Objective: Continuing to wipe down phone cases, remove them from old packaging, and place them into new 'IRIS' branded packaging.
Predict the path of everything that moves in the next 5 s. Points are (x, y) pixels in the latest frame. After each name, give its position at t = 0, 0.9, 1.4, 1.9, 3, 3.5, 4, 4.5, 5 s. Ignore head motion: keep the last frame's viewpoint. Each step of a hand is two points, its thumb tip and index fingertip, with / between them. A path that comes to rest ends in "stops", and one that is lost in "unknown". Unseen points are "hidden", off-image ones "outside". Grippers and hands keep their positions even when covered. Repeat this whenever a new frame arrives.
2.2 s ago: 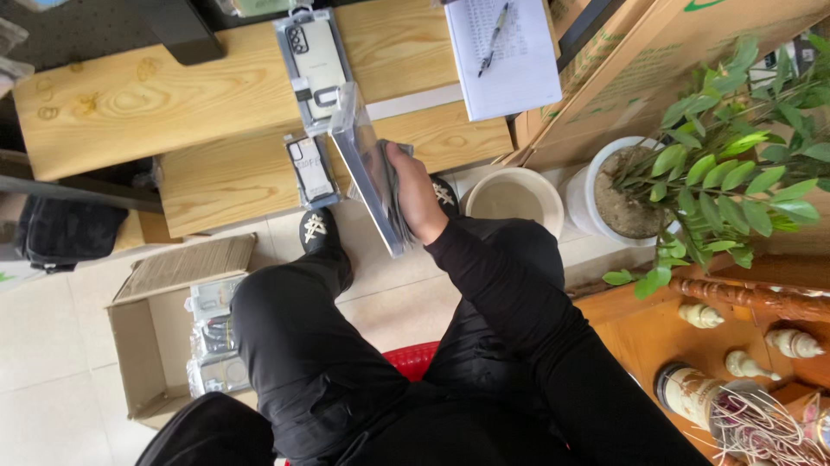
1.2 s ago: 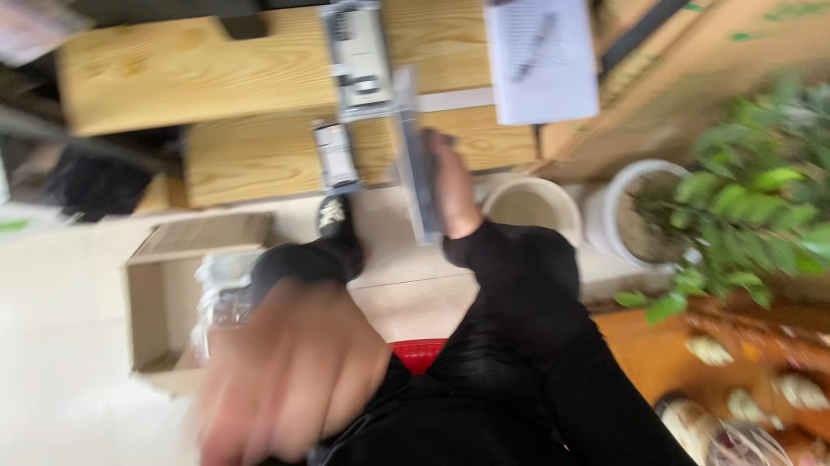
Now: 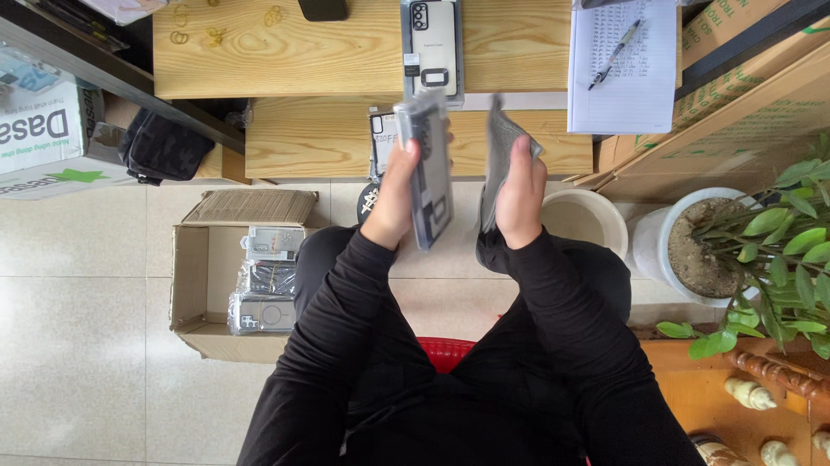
phone case in clear IRIS packaging: (425, 168) (371, 145) (333, 135) (447, 180) (437, 171) (375, 130) (429, 160) (390, 136) (369, 120)
gray cleaning cloth: (501, 162) (399, 206) (437, 211) (504, 157) (497, 162) (455, 206) (506, 153) (462, 182) (456, 191)
left hand: (416, 148)/(434, 115) (306, 119)/(382, 89) (252, 117)/(332, 75) (408, 131)/(433, 131) (395, 137)/(400, 104) (319, 114)/(342, 96) (388, 134)/(393, 113) (333, 123)/(336, 97) (320, 116)/(382, 83)
right hand: (500, 145)/(491, 127) (382, 274)/(351, 239) (458, 218)/(459, 199) (522, 180)/(498, 124) (514, 178)/(487, 124) (468, 206)/(437, 174) (558, 142)/(507, 102) (476, 171)/(447, 147) (477, 167)/(446, 148)

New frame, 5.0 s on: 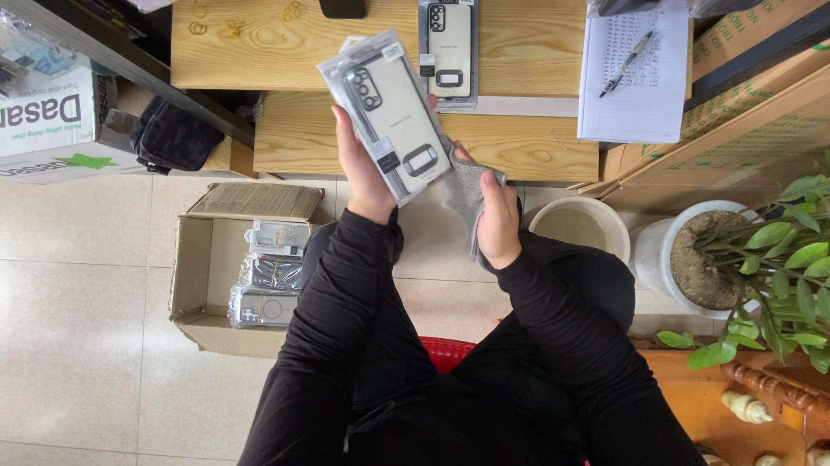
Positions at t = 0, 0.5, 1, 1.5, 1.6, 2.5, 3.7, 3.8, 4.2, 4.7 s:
phone case in clear IRIS packaging: (388, 119) (467, 206) (439, 153) (391, 137) (432, 156) (385, 128) (456, 167) (456, 168) (439, 163) (391, 142)
gray cleaning cloth: (469, 192) (490, 131) (444, 172) (445, 202) (494, 166) (420, 199) (500, 158) (490, 153) (460, 174) (423, 214)
left hand: (341, 112)/(402, 83) (465, 164)/(490, 160) (401, 125)/(451, 122) (389, 111)/(367, 86) (446, 139)/(413, 103) (376, 109)/(372, 98) (489, 171)/(443, 124) (486, 176)/(445, 122) (435, 140)/(425, 117) (375, 114)/(385, 116)
right hand: (491, 169)/(462, 149) (469, 185)/(479, 118) (427, 231)/(411, 183) (504, 195)/(476, 176) (523, 176)/(492, 135) (422, 237)/(402, 201) (516, 190)/(488, 133) (495, 195)/(476, 140) (457, 212)/(437, 166) (426, 252)/(403, 223)

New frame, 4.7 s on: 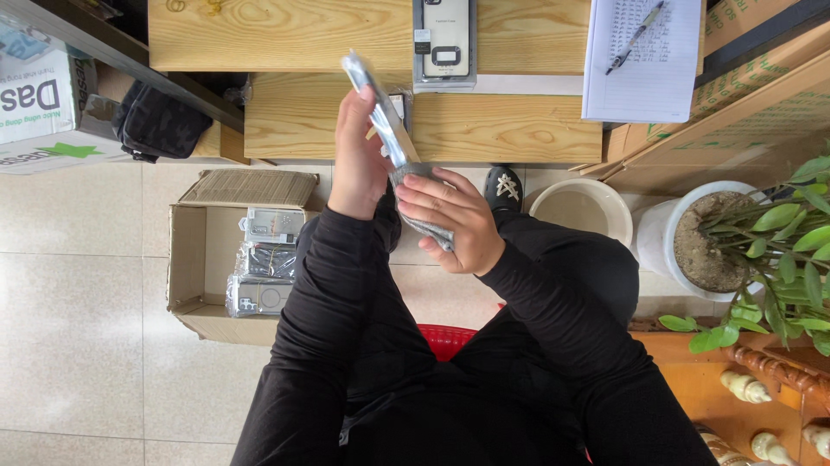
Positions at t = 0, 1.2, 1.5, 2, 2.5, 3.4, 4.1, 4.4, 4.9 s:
phone case in clear IRIS packaging: (385, 127) (378, 138) (351, 128) (382, 151) (378, 150) (458, 210) (494, 167) (475, 160) (455, 131)
gray cleaning cloth: (420, 205) (454, 194) (464, 195) (485, 160) (472, 188) (477, 155) (558, 138) (528, 152) (508, 171)
left hand: (367, 97)/(378, 98) (316, 152)/(349, 113) (284, 156)/(331, 103) (325, 194)/(372, 109) (341, 211)/(327, 124) (442, 152)/(471, 136) (505, 223)/(501, 136) (494, 209)/(478, 125) (477, 176)/(454, 93)
right hand: (424, 246)/(399, 214) (457, 224)/(451, 172) (513, 209)/(480, 216) (512, 162)/(481, 129) (507, 187)/(481, 158) (440, 220)/(437, 163) (603, 147)/(540, 85) (565, 175)/(515, 123) (534, 180)/(509, 138)

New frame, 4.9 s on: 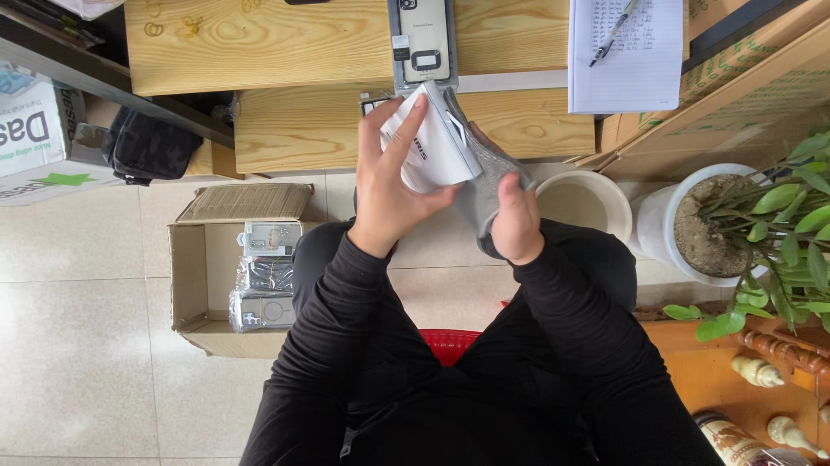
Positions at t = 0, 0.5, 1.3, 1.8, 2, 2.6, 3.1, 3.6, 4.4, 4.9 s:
phone case in clear IRIS packaging: (431, 140) (416, 145) (408, 154) (410, 160) (390, 140) (458, 179) (450, 186) (437, 191) (382, 157) (408, 168)
gray cleaning cloth: (489, 175) (478, 163) (467, 144) (468, 137) (459, 152) (518, 145) (513, 145) (448, 157) (455, 176) (425, 195)
left hand: (458, 183)/(424, 103) (451, 180)/(426, 112) (455, 184)/(419, 110) (465, 190)/(434, 118) (440, 165)/(380, 96) (448, 165)/(431, 133) (422, 153)/(468, 143) (402, 139)/(456, 149) (363, 126)/(366, 94) (404, 137)/(385, 98)
right hand: (515, 183)/(488, 141) (490, 179)/(465, 133) (465, 186)/(453, 130) (472, 169)/(458, 124) (465, 184)/(446, 139) (550, 128)/(512, 104) (550, 148)/(510, 96) (417, 219)/(401, 161) (505, 169)/(452, 137) (425, 218)/(406, 170)

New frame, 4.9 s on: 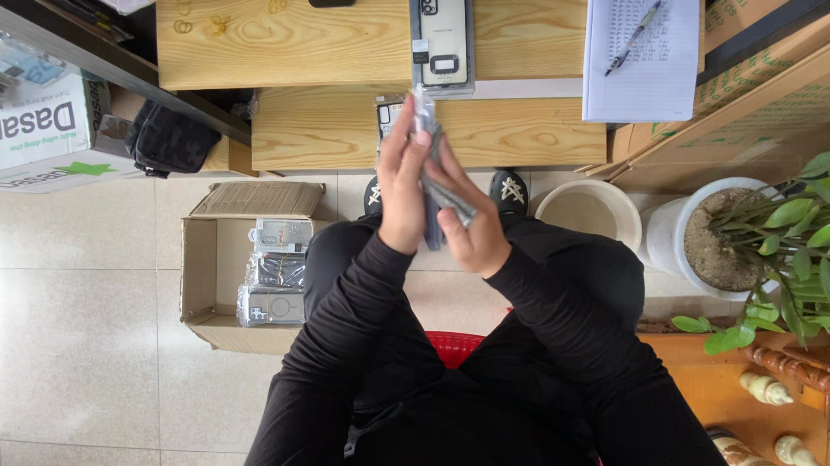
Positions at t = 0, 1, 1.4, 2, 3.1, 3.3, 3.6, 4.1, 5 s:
phone case in clear IRIS packaging: (428, 166) (468, 194) (441, 174) (370, 127) (391, 142) (365, 135) (374, 131) (433, 168) (439, 194)
gray cleaning cloth: (445, 192) (475, 129) (468, 132) (438, 187) (415, 213) (416, 208) (517, 138) (533, 55) (539, 52)
left hand: (427, 135)/(409, 97) (451, 149)/(483, 145) (409, 135)/(456, 119) (312, 104)/(372, 73) (324, 109)/(400, 84) (299, 108)/(371, 81) (315, 122)/(364, 86) (398, 163)/(435, 109) (420, 143)/(467, 123)
right hand: (444, 214)/(427, 167) (461, 187)/(450, 123) (451, 180)/(451, 128) (450, 212)/(418, 188) (401, 279)/(368, 241) (424, 247)/(393, 220) (567, 104)/(538, 114) (559, 65)/(555, 89) (490, 140)/(475, 127)

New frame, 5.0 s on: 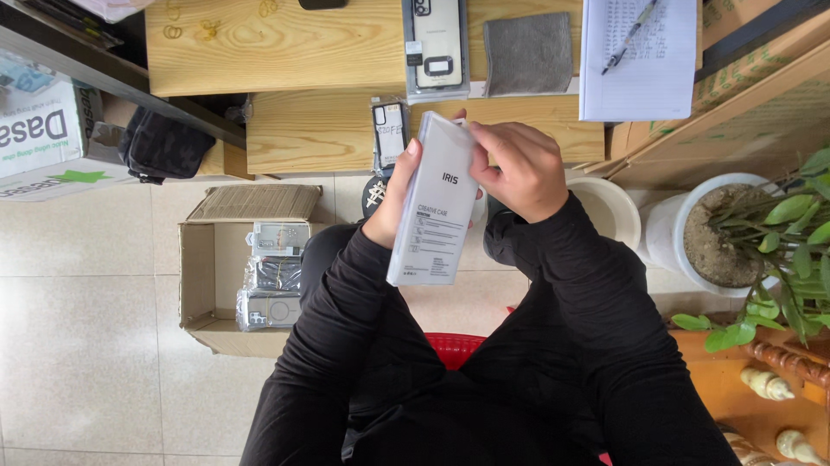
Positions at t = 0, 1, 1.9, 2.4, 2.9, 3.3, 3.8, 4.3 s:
phone case in clear IRIS packaging: (434, 198) (446, 203) (445, 204) (448, 207) (446, 210) (445, 211) (438, 187) (422, 173)
left hand: (413, 148)/(461, 125) (453, 208)/(475, 139) (460, 189)/(481, 137) (450, 177)/(480, 137) (449, 177)/(479, 146) (453, 171)/(479, 152) (411, 139)/(467, 159) (384, 124)/(448, 138)
right hand: (485, 143)/(469, 130) (493, 144)/(487, 139) (490, 140)/(497, 135) (490, 139)/(488, 140) (492, 137)/(487, 142) (494, 138)/(488, 148) (508, 126)/(510, 131) (527, 123)/(525, 113)

